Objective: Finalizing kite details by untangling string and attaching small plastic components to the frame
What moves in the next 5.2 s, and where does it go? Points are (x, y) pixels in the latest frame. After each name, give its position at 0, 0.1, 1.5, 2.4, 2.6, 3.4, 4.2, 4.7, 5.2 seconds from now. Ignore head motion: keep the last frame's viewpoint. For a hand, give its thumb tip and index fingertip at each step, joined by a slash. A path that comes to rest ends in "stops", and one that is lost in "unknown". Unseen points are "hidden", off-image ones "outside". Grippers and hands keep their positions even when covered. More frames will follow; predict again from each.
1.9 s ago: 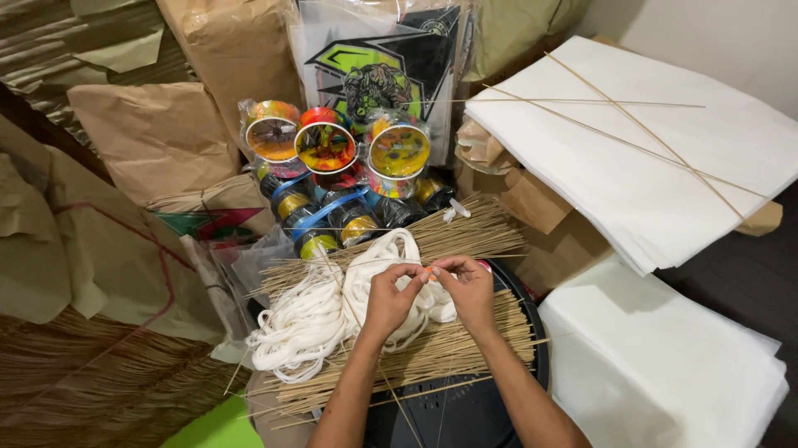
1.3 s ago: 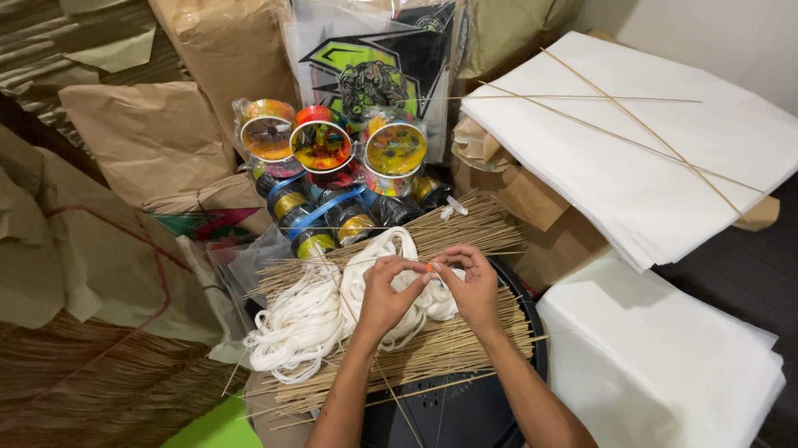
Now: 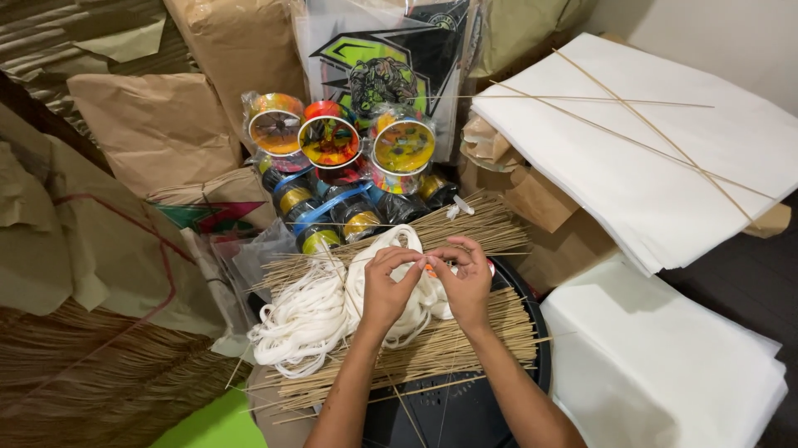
right hand: (427, 261)/(449, 238) (428, 261)/(449, 238) (426, 260)/(446, 238) (431, 255)/(432, 245) (430, 255)/(430, 245) (432, 258)/(427, 251) (436, 258)/(428, 252) (434, 262)/(430, 249) (438, 260)/(435, 244)

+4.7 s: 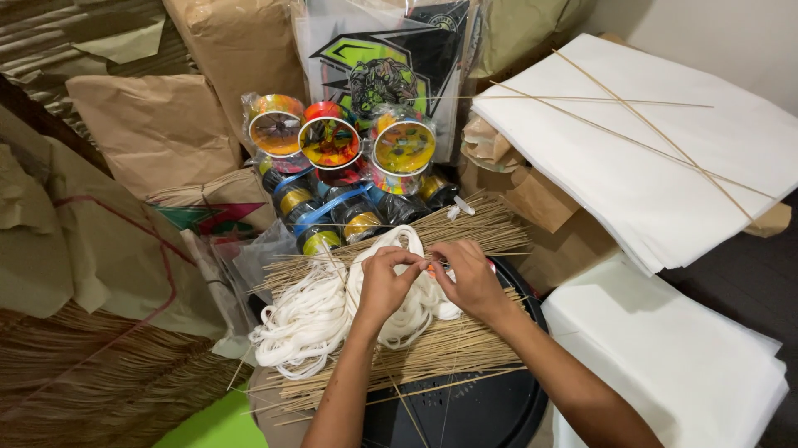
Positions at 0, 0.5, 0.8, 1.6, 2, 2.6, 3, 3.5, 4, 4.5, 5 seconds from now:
left hand: (423, 264)/(425, 263) (422, 263)/(421, 262) (423, 264)/(424, 264) (424, 266)/(424, 265) (425, 266)/(426, 265) (429, 272)/(433, 268) (428, 272)/(431, 270) (429, 276)/(432, 278) (429, 273)/(430, 272) (434, 270)/(434, 271) (435, 271)/(436, 271)
right hand: (435, 262)/(431, 249) (439, 260)/(436, 245) (435, 259)/(433, 258) (437, 257)/(436, 259) (437, 262)/(430, 251) (438, 270)/(431, 256) (448, 264)/(442, 249) (439, 274)/(435, 268) (438, 269)/(429, 268) (435, 266)/(436, 261) (438, 265)/(435, 260)

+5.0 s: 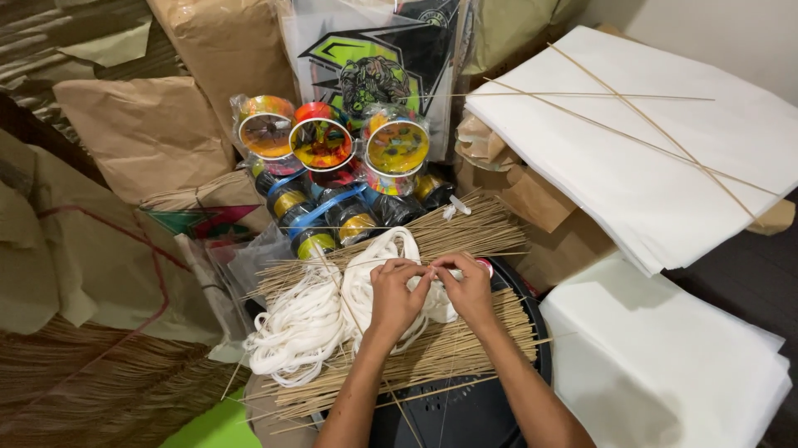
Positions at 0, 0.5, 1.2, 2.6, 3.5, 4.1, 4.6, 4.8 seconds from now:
left hand: (431, 275)/(432, 274) (429, 274)/(430, 274) (427, 274)/(429, 275) (427, 273)/(429, 272) (423, 274)/(424, 273) (420, 278)/(421, 279) (414, 277)/(414, 271) (413, 274)/(416, 270)

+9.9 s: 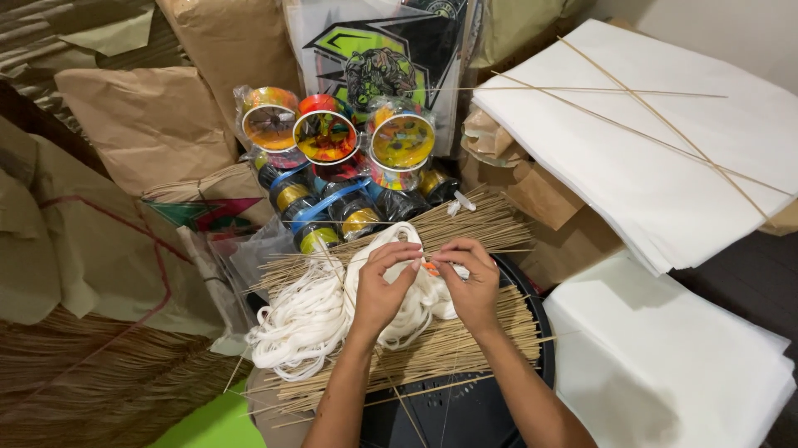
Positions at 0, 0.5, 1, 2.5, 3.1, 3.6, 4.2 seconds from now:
right hand: (432, 259)/(435, 257) (429, 261)/(434, 257) (430, 260)/(433, 257) (429, 259)/(430, 258) (431, 260)/(435, 253) (428, 258)/(440, 241) (423, 261)/(432, 241)

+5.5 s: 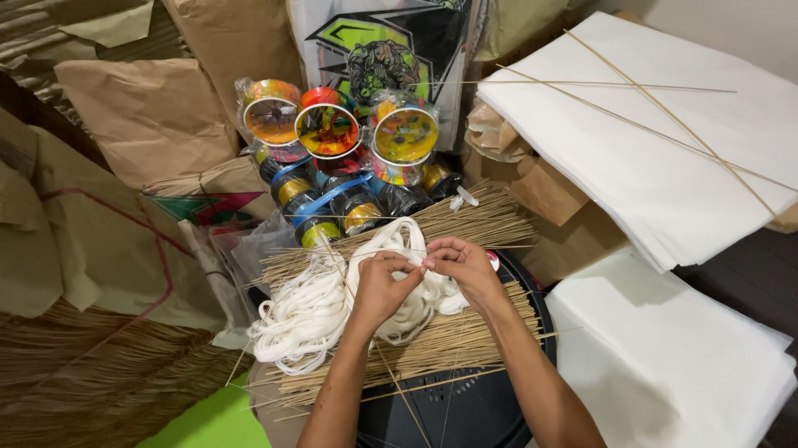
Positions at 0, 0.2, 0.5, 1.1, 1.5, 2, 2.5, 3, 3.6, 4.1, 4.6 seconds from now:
right hand: (426, 267)/(428, 244) (424, 267)/(426, 244) (426, 264)/(427, 244) (426, 268)/(425, 248) (425, 273)/(427, 248) (424, 276)/(427, 245) (424, 275)/(427, 244) (424, 274)/(430, 243) (425, 271)/(425, 252) (419, 284)/(420, 272) (420, 282)/(422, 276)

